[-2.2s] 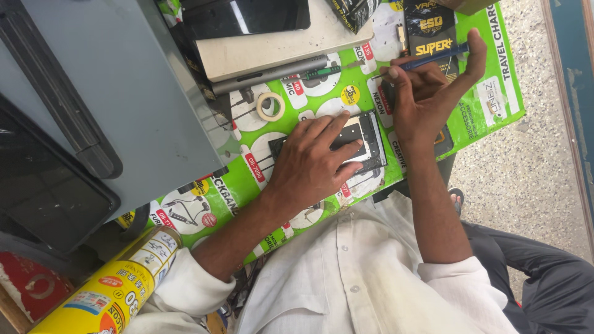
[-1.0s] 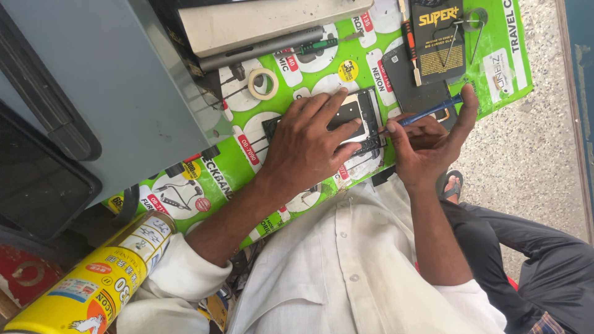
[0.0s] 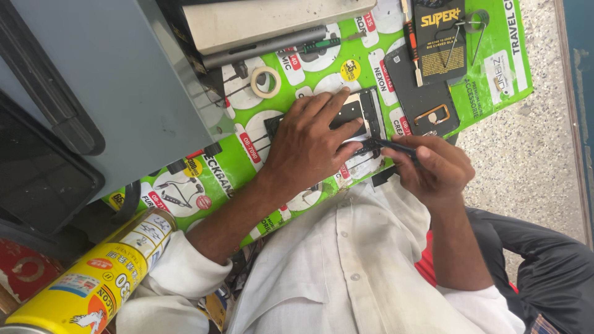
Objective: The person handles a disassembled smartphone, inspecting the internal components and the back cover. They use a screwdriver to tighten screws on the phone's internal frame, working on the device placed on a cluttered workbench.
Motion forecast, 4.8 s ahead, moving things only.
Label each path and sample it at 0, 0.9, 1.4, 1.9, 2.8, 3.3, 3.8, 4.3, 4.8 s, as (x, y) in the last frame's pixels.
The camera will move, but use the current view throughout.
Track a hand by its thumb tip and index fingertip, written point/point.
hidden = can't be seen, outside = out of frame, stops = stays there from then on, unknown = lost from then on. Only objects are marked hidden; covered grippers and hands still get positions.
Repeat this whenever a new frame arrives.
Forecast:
blue precision screwdriver: (397, 148) (410, 139) (409, 139) (391, 157) (415, 124) (463, 28) (409, 35) (403, 36) (433, 30)
left hand: (355, 151)/(357, 122) (358, 151)/(360, 124) (359, 151)/(361, 124) (357, 150)/(359, 123) (356, 157)/(360, 121) (353, 157)/(359, 128) (355, 156)/(361, 125) (353, 157)/(349, 79) (324, 166)/(313, 91)
right hand: (391, 152)/(420, 144) (402, 147)/(435, 131) (401, 146)/(437, 131) (393, 155)/(412, 152) (392, 133)/(450, 115) (419, 35)/(520, 18) (374, 49)/(448, 16) (369, 52)/(442, 15) (392, 46)/(480, 5)

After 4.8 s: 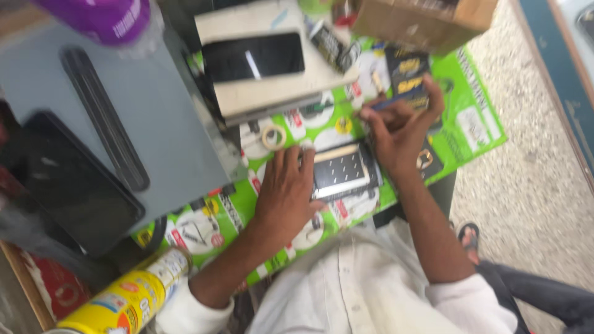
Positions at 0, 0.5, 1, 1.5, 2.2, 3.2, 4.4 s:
blue precision screwdriver: (394, 100) (431, 102) (444, 113) (423, 123) (409, 133) (385, 118) (360, 150)
disassembled smartphone: (332, 173) (364, 174) (370, 177) (369, 177) (363, 158) (357, 162) (356, 167)
left hand: (323, 207)/(310, 149) (364, 212)/(340, 151) (356, 208)/(329, 161) (361, 208)/(335, 159) (349, 198)/(331, 144) (354, 199)/(332, 147) (350, 201)/(324, 144)
right hand: (368, 112)/(423, 82) (403, 116)/(462, 81) (421, 130)/(466, 93) (405, 141)/(441, 100) (382, 146)/(441, 118) (363, 134)/(415, 99) (354, 154)/(366, 135)

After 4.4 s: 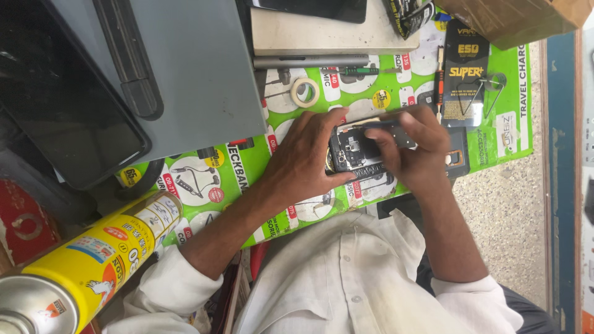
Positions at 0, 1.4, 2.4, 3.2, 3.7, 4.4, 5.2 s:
blue precision screwdriver: (385, 124) hidden hidden (400, 115) (463, 49) (454, 53) (433, 54)
disassembled smartphone: (369, 144) (376, 177) (375, 160) (379, 147) (385, 143) (395, 147) (391, 151)
left hand: (351, 179)/(344, 108) (368, 200)/(373, 140) (363, 196)/(364, 136) (356, 179)/(357, 125) (363, 180)/(359, 129) (354, 145)/(355, 138) (354, 140)/(352, 137)
right hand: (373, 128)/(404, 108) (376, 162)/(385, 140) (377, 149)/(390, 132) (386, 124)/(438, 107) (438, 57)/(509, 42) (428, 60)/(490, 38) (409, 61)/(462, 48)

